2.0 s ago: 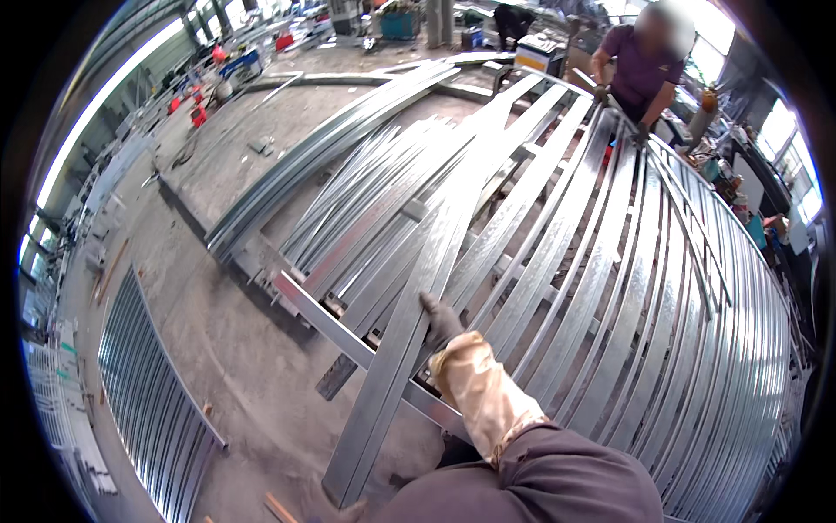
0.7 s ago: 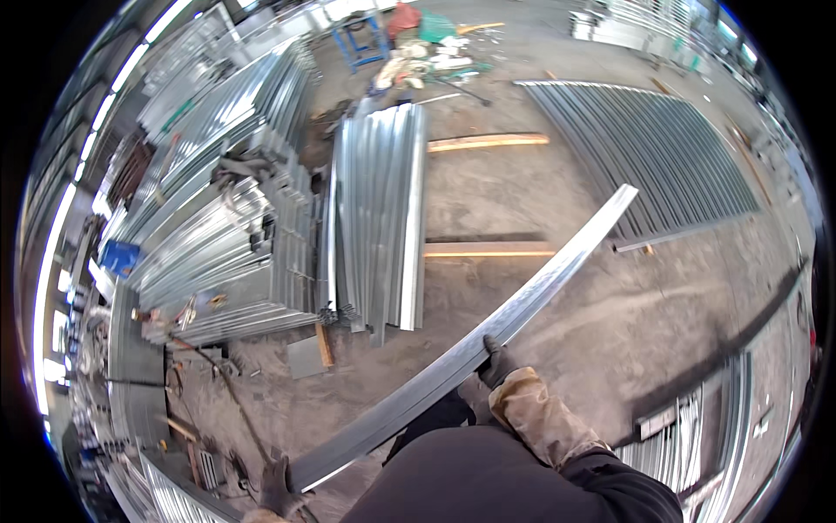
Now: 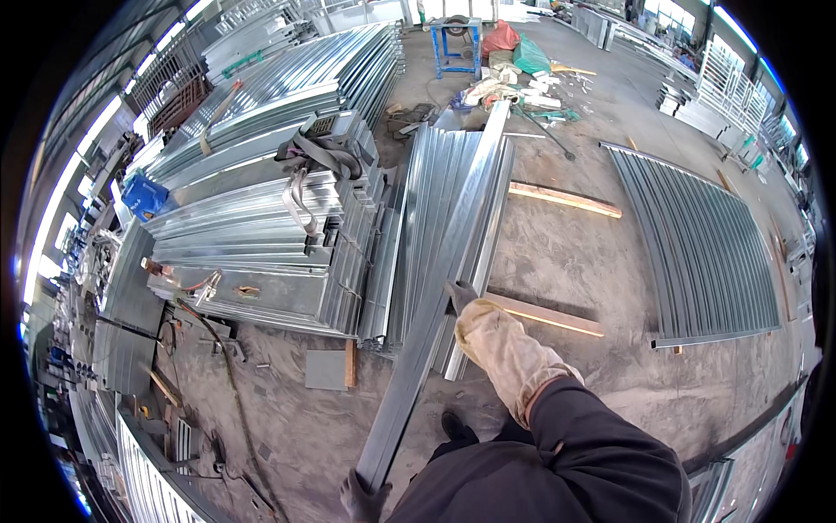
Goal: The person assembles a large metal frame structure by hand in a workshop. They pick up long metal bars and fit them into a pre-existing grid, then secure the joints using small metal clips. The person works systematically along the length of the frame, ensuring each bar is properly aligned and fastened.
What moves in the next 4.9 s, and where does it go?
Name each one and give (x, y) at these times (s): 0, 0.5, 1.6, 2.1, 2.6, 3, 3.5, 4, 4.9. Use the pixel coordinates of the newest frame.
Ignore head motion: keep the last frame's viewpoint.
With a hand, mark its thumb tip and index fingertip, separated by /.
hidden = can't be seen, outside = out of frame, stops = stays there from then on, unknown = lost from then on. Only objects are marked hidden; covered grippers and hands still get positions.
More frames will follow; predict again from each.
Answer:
left hand: (388, 488)/(351, 470) (414, 472)/(390, 474) (430, 496)/(416, 498) (428, 506)/(417, 507) outside outside outside outside outside
right hand: (444, 280)/(446, 285) (526, 362)/(532, 362) (559, 334)/(560, 335) (551, 350)/(553, 348) (504, 361)/(505, 361) (433, 359)/(434, 359) (382, 357)/(391, 355) (266, 496)/(271, 489) outside

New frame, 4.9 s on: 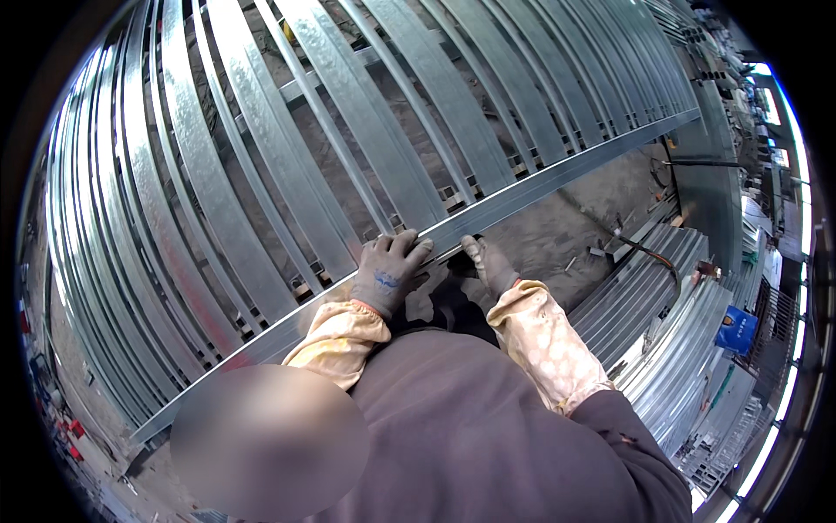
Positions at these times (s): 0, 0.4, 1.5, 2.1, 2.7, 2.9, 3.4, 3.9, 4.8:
square steel plate with holes: hidden hidden hidden (509, 118) (509, 118) (509, 118) (523, 133) (549, 161) (578, 217)
left hand: (419, 274)/(429, 242) (415, 274)/(421, 233) (616, 174)/(626, 152) (593, 214)/(583, 208) (514, 156)/(505, 145) (506, 143)/(500, 125) (520, 152)/(516, 139) (538, 161)/(555, 157) (565, 222)/(562, 222)
right hand: (469, 240)/(467, 249) (566, 184)/(554, 187) (567, 227)/(563, 225) (586, 255)/(582, 256) (570, 240)/(560, 241) (583, 235)/(575, 234) (584, 232)/(576, 232) (571, 228)/(564, 229) (572, 226)/(567, 226)

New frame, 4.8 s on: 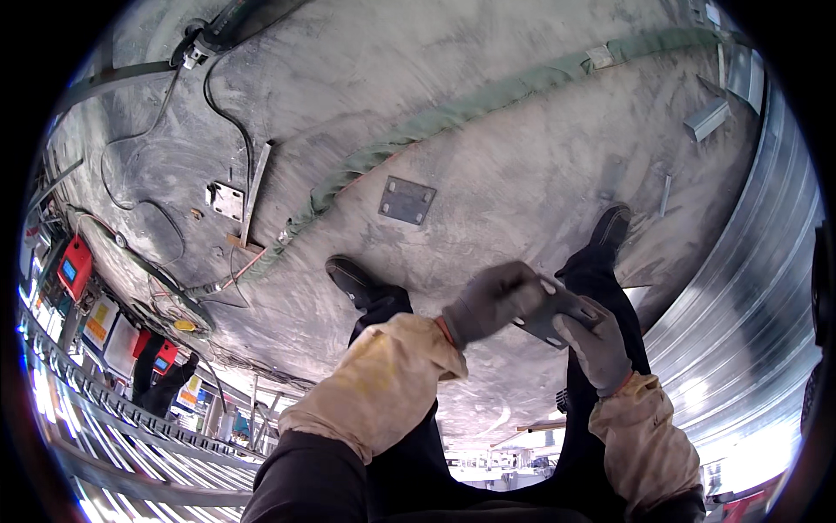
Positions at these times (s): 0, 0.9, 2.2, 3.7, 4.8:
square steel plate with holes: (551, 311) (593, 320) hidden hidden hidden
dark square steel plate with holes: (406, 200) (466, 275) outside outside outside
left hand: (536, 305)/(536, 290) (476, 283)/(454, 273) outside outside outside
right hand: (558, 319)/(556, 290) (583, 321)/(581, 306) unknown

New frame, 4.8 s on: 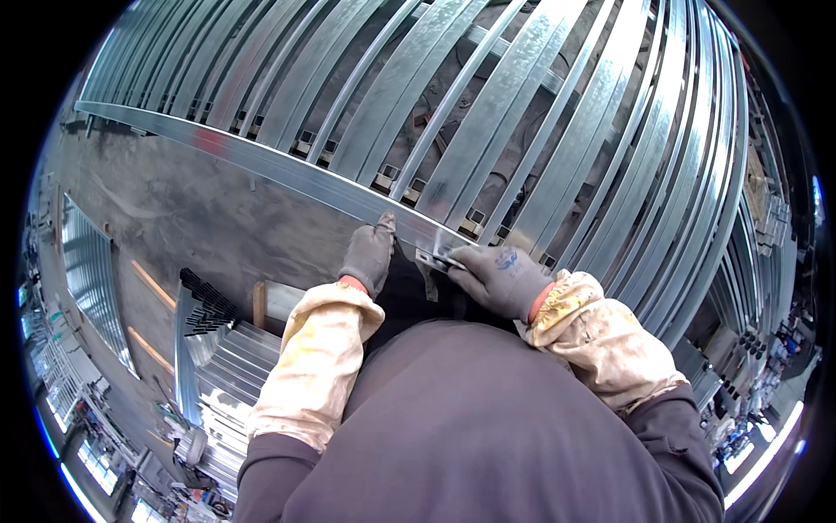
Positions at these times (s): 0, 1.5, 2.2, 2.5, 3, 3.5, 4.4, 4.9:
square steel plate with holes: (440, 259) (452, 269) (445, 284) (449, 284) (442, 282) (436, 280) hidden hidden
dark square steel plate with holes: (388, 228) (434, 268) (432, 274) (436, 276) (432, 278) hidden hidden hidden
left hand: (390, 212)/(387, 250) (394, 200)/(393, 192) (387, 195)/(391, 199) (385, 193)/(392, 201) (381, 196)/(389, 201) (392, 200)/(393, 205) (384, 195)/(393, 206) (393, 188)/(394, 198)
right hand: (454, 277)/(455, 261) (457, 282)/(444, 258) (454, 289)/(443, 261) (454, 293)/(444, 263) (452, 287)/(441, 262) (446, 280)/(440, 259) (437, 275)/(437, 260) (419, 276)/(437, 256)

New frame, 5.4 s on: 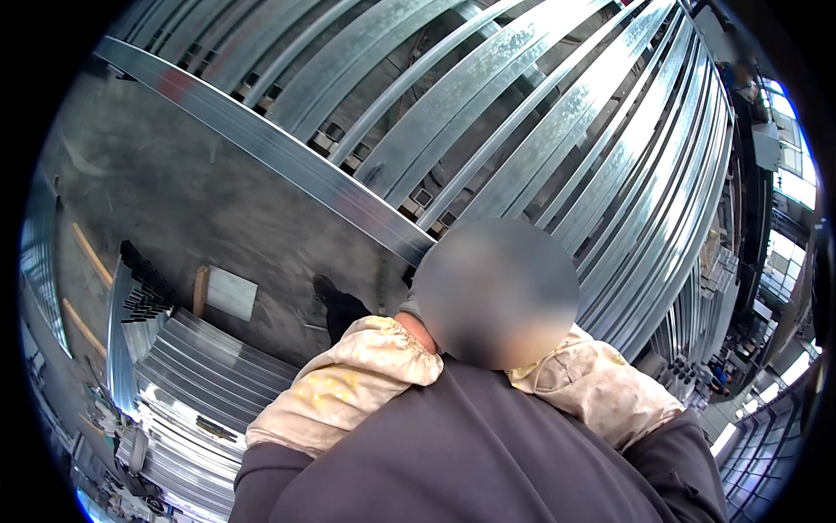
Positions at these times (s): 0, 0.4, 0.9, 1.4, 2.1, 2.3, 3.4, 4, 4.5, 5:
left hand: (507, 276)/(503, 268) (486, 272)/(485, 274) (498, 279)/(494, 280) (470, 275)/(473, 280) (478, 269)/(476, 264) (508, 291)/(502, 273) (505, 305)/(503, 287) (484, 267)/(484, 262) (481, 312)/(492, 293) (483, 309)/(495, 294)
right hand: (447, 317)/(450, 300) (434, 318)/(439, 293) (451, 316)/(455, 294) (429, 312)/(432, 303) (427, 313)/(438, 288) (439, 305)/(447, 274) (439, 311)/(444, 283) (413, 263)/(421, 237) (391, 274)/(399, 249) (396, 294)/(402, 269)

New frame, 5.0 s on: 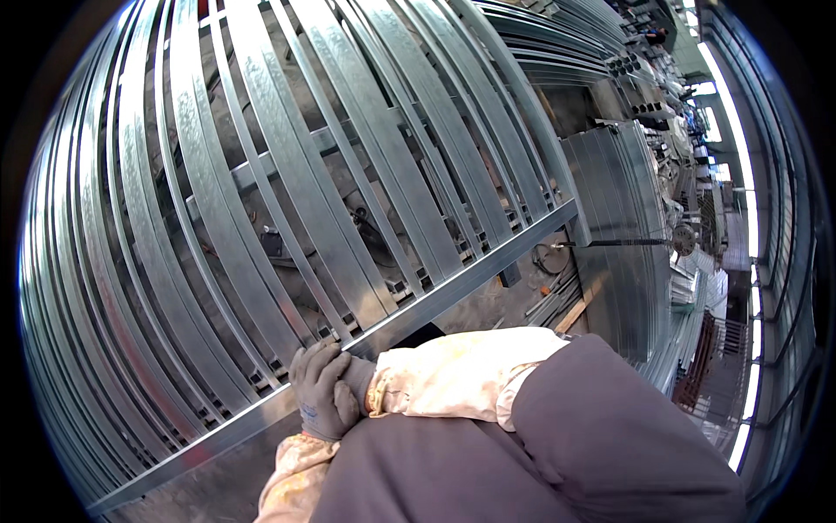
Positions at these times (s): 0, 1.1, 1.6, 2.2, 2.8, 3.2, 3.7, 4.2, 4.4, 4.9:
left hand: (343, 378)/(341, 354) (376, 354)/(343, 317) (407, 330)/(378, 310) (377, 343)/(345, 323) (388, 358)/(348, 338) (386, 358)/(347, 334) (385, 368)/(355, 347) (182, 494)/(181, 490) (151, 493)/(153, 492) (143, 480)/(140, 473)
right hand: (331, 403)/(318, 385) (441, 274)/(444, 248) (488, 255)/(487, 240) (483, 215)/(492, 203) (487, 221)/(491, 208) (488, 222)/(493, 209) (477, 196)/(483, 184) (208, 457)/(194, 442) (184, 483)/(171, 473) (147, 492)/(135, 489)

